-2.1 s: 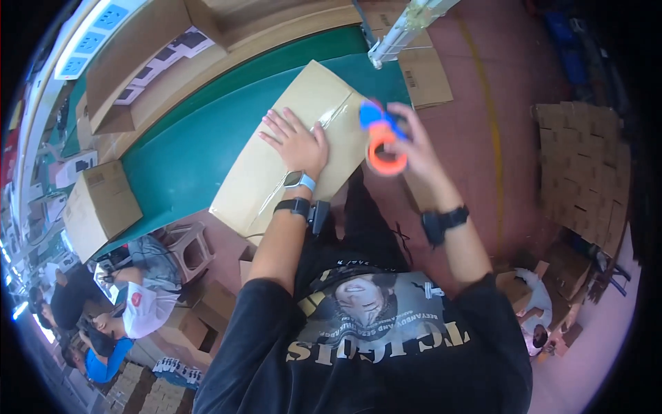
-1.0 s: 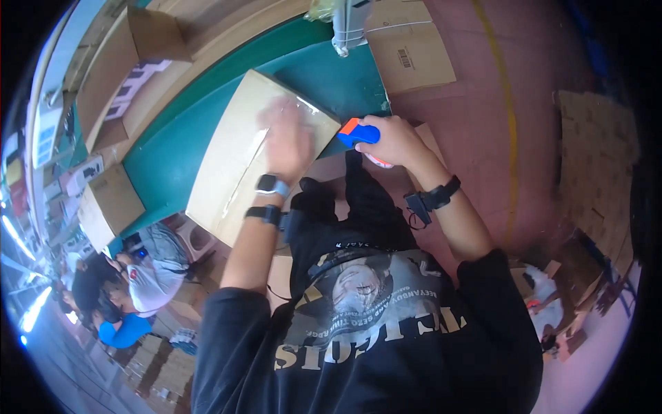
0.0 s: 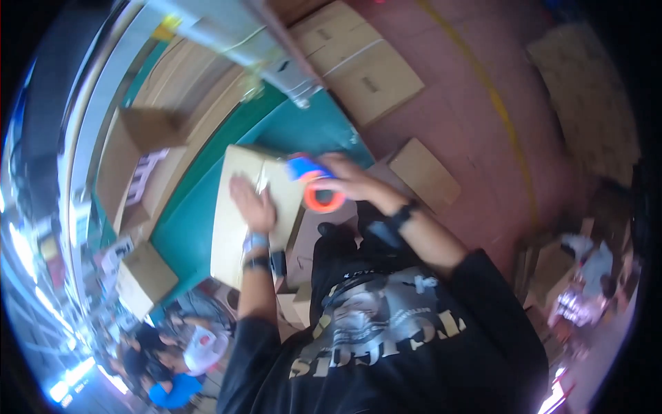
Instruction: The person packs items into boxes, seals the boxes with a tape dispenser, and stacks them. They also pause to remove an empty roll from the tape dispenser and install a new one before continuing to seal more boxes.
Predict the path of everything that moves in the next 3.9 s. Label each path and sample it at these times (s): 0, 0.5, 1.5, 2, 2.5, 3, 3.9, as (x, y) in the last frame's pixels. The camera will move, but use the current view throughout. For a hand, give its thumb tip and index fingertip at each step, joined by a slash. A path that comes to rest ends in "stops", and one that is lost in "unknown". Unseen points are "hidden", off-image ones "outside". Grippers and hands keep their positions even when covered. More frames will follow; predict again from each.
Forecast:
orange and blue tape dispenser: (317, 183) (261, 190) (455, 297) (416, 233) (424, 220) (420, 271) (266, 256)
cardboard carton: (254, 217) (266, 215) (515, 335) (436, 201) (408, 180) stops
left hand: (266, 187)/(241, 174) (212, 247)/(224, 258) (442, 217)/(433, 197) (385, 182)/(377, 163) (388, 182)/(390, 159) (294, 257)/(291, 255) (149, 278)/(154, 272)
right hand: (312, 188)/(312, 169) (263, 190)/(275, 165) (459, 298)/(458, 296) (422, 231)/(417, 233) (429, 219)/(424, 219) (424, 270)/(417, 263) (266, 261)/(268, 253)

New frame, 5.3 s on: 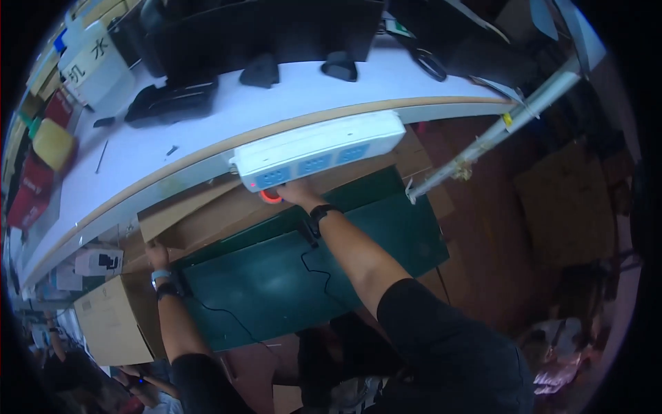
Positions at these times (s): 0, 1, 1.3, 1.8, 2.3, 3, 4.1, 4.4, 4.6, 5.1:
orange and blue tape dispenser: (271, 195) (399, 278) (406, 277) (405, 263) (412, 265) (360, 272) (339, 263) (314, 275) (340, 270) (339, 285)
cardboard carton: (212, 215) (321, 305) (332, 304) (341, 287) (345, 289) (339, 279) (339, 275) (325, 285) (335, 284) (337, 281)
left hand: (155, 236)/(154, 236) (237, 325)/(231, 332) (250, 336)/(246, 344) (252, 327)/(249, 334) (254, 328)/(246, 330) (321, 340)/(308, 318) (262, 279)/(244, 289) (251, 305)/(242, 297) (269, 292)/(253, 289) (315, 290)/(323, 289)
right hand: (273, 188)/(282, 170) (403, 280)/(415, 276) (404, 278)/(414, 273) (406, 269)/(414, 259) (415, 274)/(419, 255) (363, 276)/(367, 272) (343, 280)/(348, 258) (324, 292)/(322, 272) (345, 284)/(342, 257) (350, 287)/(341, 274)

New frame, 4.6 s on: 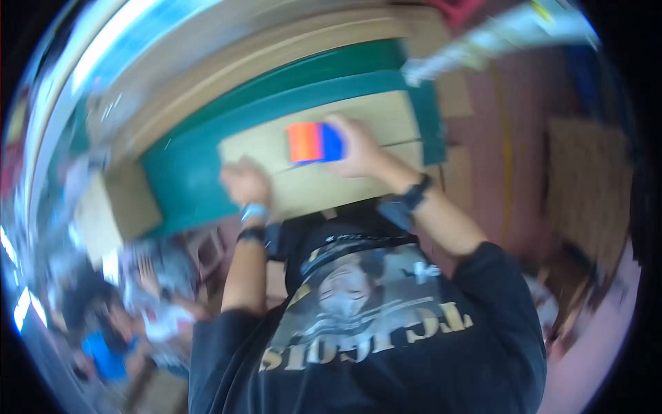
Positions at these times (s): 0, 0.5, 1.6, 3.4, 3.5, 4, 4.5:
orange and blue tape dispenser: (316, 143) (318, 160) (286, 169) (411, 130) (404, 126) (435, 109) (394, 96)
left hand: (246, 164)/(231, 162) (287, 164)/(300, 163) (241, 181)/(247, 187) (383, 156)/(402, 135) (381, 152)/(396, 137) (383, 166)/(410, 146) (384, 185)/(392, 142)
right hand: (321, 160)/(320, 127) (332, 163)/(321, 148) (305, 173)/(294, 155) (415, 143)/(412, 130) (404, 145)/(402, 132) (439, 104)/(437, 92) (387, 89)/(391, 84)

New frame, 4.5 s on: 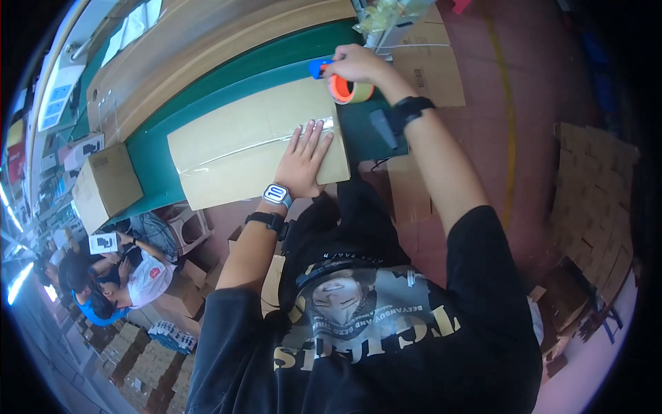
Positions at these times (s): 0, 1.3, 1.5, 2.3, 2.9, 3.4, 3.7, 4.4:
orange and blue tape dispenser: (339, 81) (422, 154) (366, 51) (323, 221) (262, 59) (265, 63) (346, 104) (333, 123)
cardboard carton: (259, 143) (268, 125) (262, 137) (255, 149) (257, 158) (262, 152) (260, 151) (247, 152)
left hand: (325, 181)/(333, 133) (372, 148)/(364, 136) (350, 185)/(349, 173) (232, 110)/(201, 120) (266, 117)/(229, 115) (266, 121)/(228, 116) (259, 123)/(222, 117) (329, 113)/(328, 100)
right hand: (326, 74)/(340, 68) (428, 157)/(420, 148) (372, 54)/(365, 45) (330, 223)/(315, 210) (255, 59)/(249, 54) (255, 62)/(259, 52) (339, 106)/(338, 87) (345, 125)/(339, 117)

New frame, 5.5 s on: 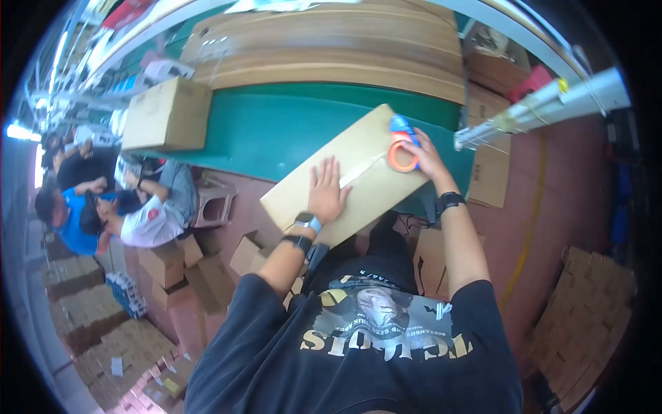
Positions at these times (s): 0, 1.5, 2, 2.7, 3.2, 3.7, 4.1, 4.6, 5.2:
orange and blue tape dispenser: (403, 145) (485, 264) (431, 267) (411, 177) (404, 173) (410, 176) (352, 162) (307, 182) (380, 137)
cardboard carton: (346, 178) (463, 254) (449, 250) stops
cardboard carton: (168, 116) (168, 116) (168, 116) (168, 116) (168, 116) (171, 115) (154, 116) (159, 122) (292, 101)
left hand: (350, 184)/(333, 158) (426, 247)/(419, 247) (378, 266)/(377, 264) (301, 144)/(264, 144) (309, 152)/(269, 146) (192, 133)/(186, 146) (172, 130)/(178, 133) (192, 112)/(205, 118) (244, 69)/(231, 67)
right hand: (402, 143)/(411, 131) (487, 263)/(485, 261) (432, 262)/(428, 262) (410, 183)/(418, 168) (402, 175)/(420, 158) (403, 175)/(425, 159) (352, 168)/(358, 167) (305, 187)/(311, 175) (382, 142)/(383, 128)

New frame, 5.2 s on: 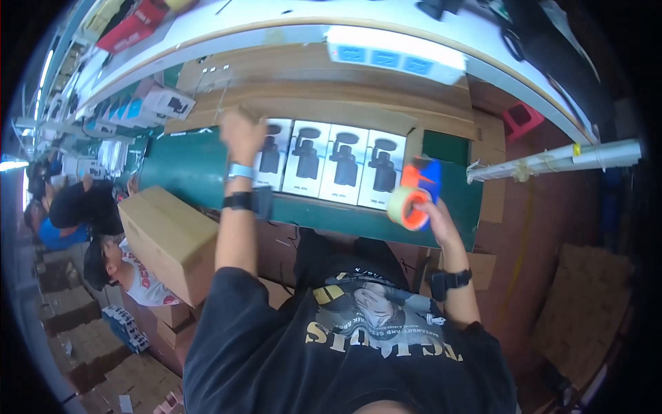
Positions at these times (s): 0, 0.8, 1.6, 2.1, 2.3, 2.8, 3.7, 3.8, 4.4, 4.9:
orange and blue tape dispenser: (415, 196) (417, 166) (358, 82) (328, 153) (329, 161) (324, 170) (316, 168) (313, 167) (290, 169) (444, 177)
cardboard carton: (321, 155) (332, 153) (307, 160) (315, 169) (318, 169) (317, 166) (320, 168) (325, 171) (326, 170) (353, 162)
left hand: (268, 119)/(251, 115) (260, 167)/(250, 162) (288, 172)/(264, 143) (296, 169)/(287, 145) (284, 157)/(266, 144) (284, 160)/(272, 152) (265, 171)/(268, 171) (271, 180)/(274, 180) (271, 185)/(257, 141) (380, 191)/(390, 156)
right hand: (420, 203)/(414, 185) (420, 172)/(427, 168) (360, 95)/(357, 90) (342, 161)/(337, 138) (337, 169)/(331, 147) (333, 175)/(326, 153) (321, 177)/(317, 154) (320, 178)/(315, 156) (304, 179)/(292, 154) (447, 192)/(441, 173)

